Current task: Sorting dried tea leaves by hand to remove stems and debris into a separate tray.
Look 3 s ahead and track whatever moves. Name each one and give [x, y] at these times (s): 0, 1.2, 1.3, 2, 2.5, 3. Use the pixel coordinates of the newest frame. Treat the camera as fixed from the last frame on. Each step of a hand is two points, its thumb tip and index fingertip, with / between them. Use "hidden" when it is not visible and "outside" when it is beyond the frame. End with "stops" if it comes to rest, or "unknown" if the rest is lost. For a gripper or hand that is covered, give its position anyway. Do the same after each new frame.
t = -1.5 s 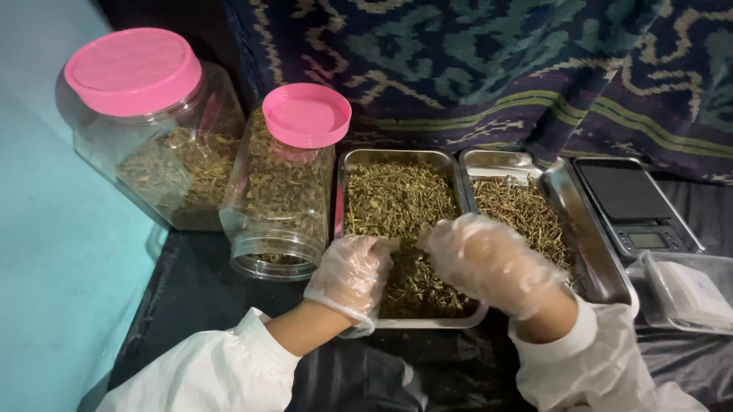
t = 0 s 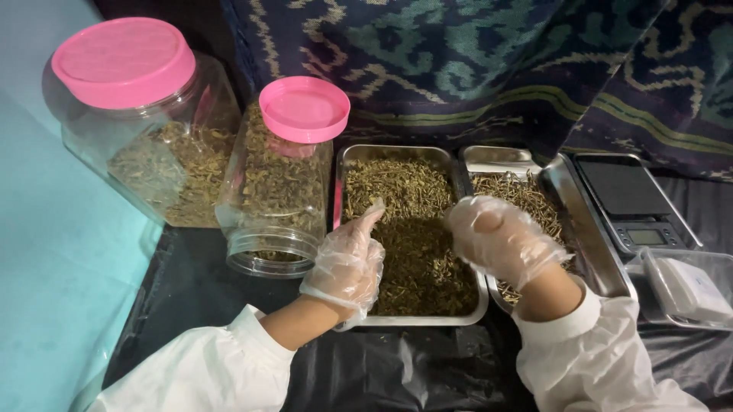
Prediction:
left hand: [376, 202]/[382, 234] [373, 253]/[382, 206] [374, 250]/[383, 206] [377, 249]/[385, 208] stops
right hand: [465, 209]/[476, 185] [441, 219]/[423, 214] [471, 207]/[441, 200] [537, 223]/[504, 201] [461, 192]/[460, 186] [437, 213]/[447, 187]

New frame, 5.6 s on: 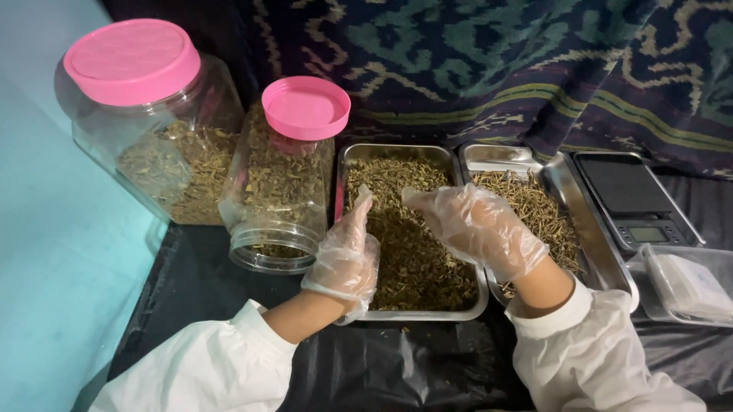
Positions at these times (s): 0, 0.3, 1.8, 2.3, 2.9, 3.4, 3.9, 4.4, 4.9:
thin dried tea stem: hidden hidden hidden hidden [395, 220] [397, 213] [415, 207] hidden hidden
left hand: [368, 245]/[367, 193] [370, 243]/[371, 190] [378, 193]/[385, 206] [375, 224]/[373, 241] [381, 255]/[384, 237] [379, 251]/[381, 203] stops
right hand: [423, 206]/[437, 186] [425, 226]/[403, 211] [386, 238]/[381, 227] [411, 228]/[386, 206] [419, 205]/[428, 189] [437, 162]/[444, 146] [458, 147]/[460, 136] [538, 190]/[543, 183] [486, 214]/[466, 204]

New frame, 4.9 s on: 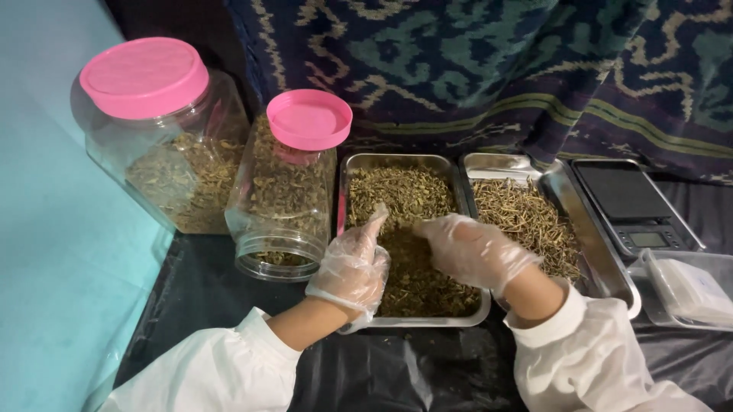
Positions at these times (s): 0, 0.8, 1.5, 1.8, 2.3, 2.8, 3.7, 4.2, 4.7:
left hand: [378, 258]/[383, 212] [379, 256]/[382, 208] [381, 257]/[383, 210] [383, 254]/[387, 208] [390, 260]/[392, 245] [392, 258]/[397, 242] [398, 255]/[390, 261] [375, 233]/[377, 238] [400, 211]/[414, 205]
right hand: [488, 218]/[469, 208] [421, 215]/[413, 195] [421, 208]/[418, 209] [454, 198]/[461, 190] [540, 169]/[572, 170] [540, 175]/[534, 168] [425, 206]/[413, 207] [445, 199]/[424, 208] [463, 174]/[481, 174]

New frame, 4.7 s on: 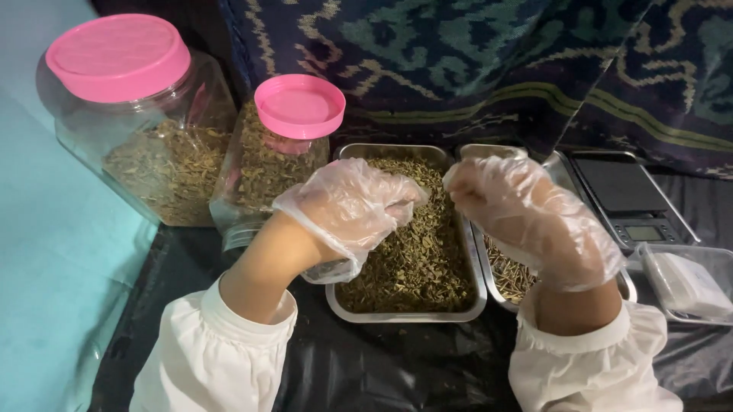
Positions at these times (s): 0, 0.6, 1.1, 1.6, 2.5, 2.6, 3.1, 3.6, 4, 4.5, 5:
left hand: [401, 210]/[415, 203] [401, 204]/[405, 192] [389, 206]/[387, 209] [358, 213]/[361, 204] [388, 214]/[390, 210] [386, 215]/[385, 214] [379, 217]/[383, 216] [376, 218]/[379, 205] [379, 216]/[384, 200] [381, 213]/[393, 203] [381, 213]/[394, 202]
right hand: [468, 172]/[489, 173] [486, 152]/[471, 126] [414, 248]/[405, 211] [395, 219]/[400, 209] [594, 150]/[625, 174] [609, 160]/[622, 190] [508, 209]/[489, 206] [489, 192]/[484, 195] [461, 219]/[454, 210] [423, 216]/[421, 208] [454, 218]/[448, 204]

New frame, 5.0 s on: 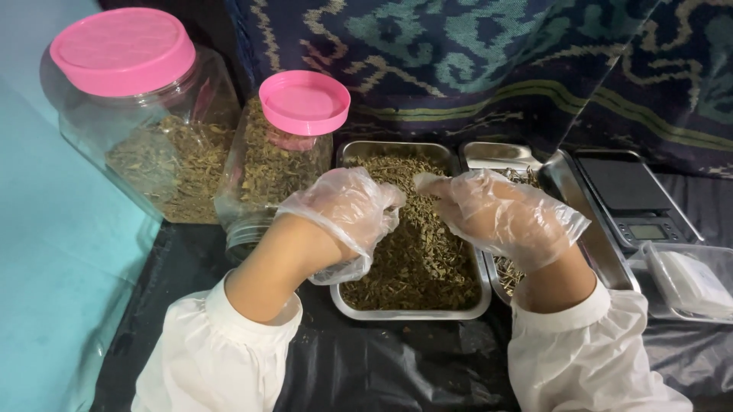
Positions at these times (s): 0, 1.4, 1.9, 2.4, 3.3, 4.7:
left hand: [385, 210]/[398, 199] [356, 226]/[376, 228] [380, 213]/[375, 226] [376, 222]/[372, 233] [309, 263]/[339, 264] [366, 223]/[373, 227]
right hand: [458, 215]/[452, 201] [596, 170]/[560, 164] [488, 202]/[457, 213] [527, 145]/[505, 157] [429, 211]/[421, 213] [530, 173]/[473, 159]

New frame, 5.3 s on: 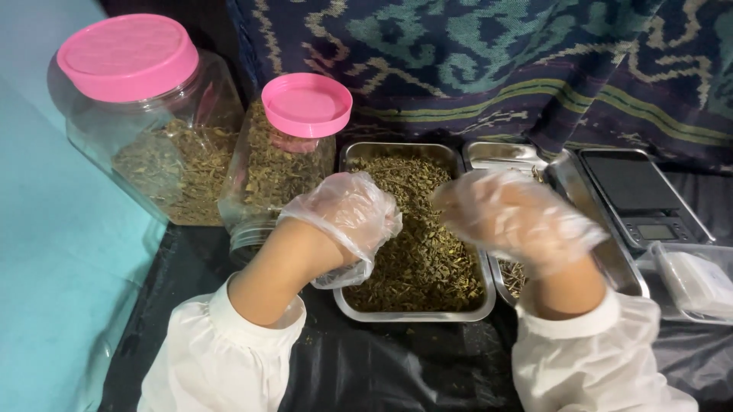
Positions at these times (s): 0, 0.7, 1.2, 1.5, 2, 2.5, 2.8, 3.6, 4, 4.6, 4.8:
left hand: [360, 224]/[366, 235] [353, 226]/[358, 236] [374, 217]/[383, 218] [372, 234]/[376, 231] [397, 253]/[392, 246] [399, 262]/[390, 248] [397, 261]/[388, 247] [382, 253]/[383, 244] [386, 253]/[385, 244] [382, 248]/[382, 241] [382, 248]/[384, 239]
right hand: [478, 178]/[442, 182] [456, 221]/[444, 224] [415, 216]/[407, 201] [410, 226]/[395, 194] [419, 231]/[406, 196] [421, 223]/[408, 190] [421, 220]/[410, 187] [428, 211]/[417, 180] [431, 211]/[421, 182] [439, 209]/[429, 182] [448, 211]/[438, 185]

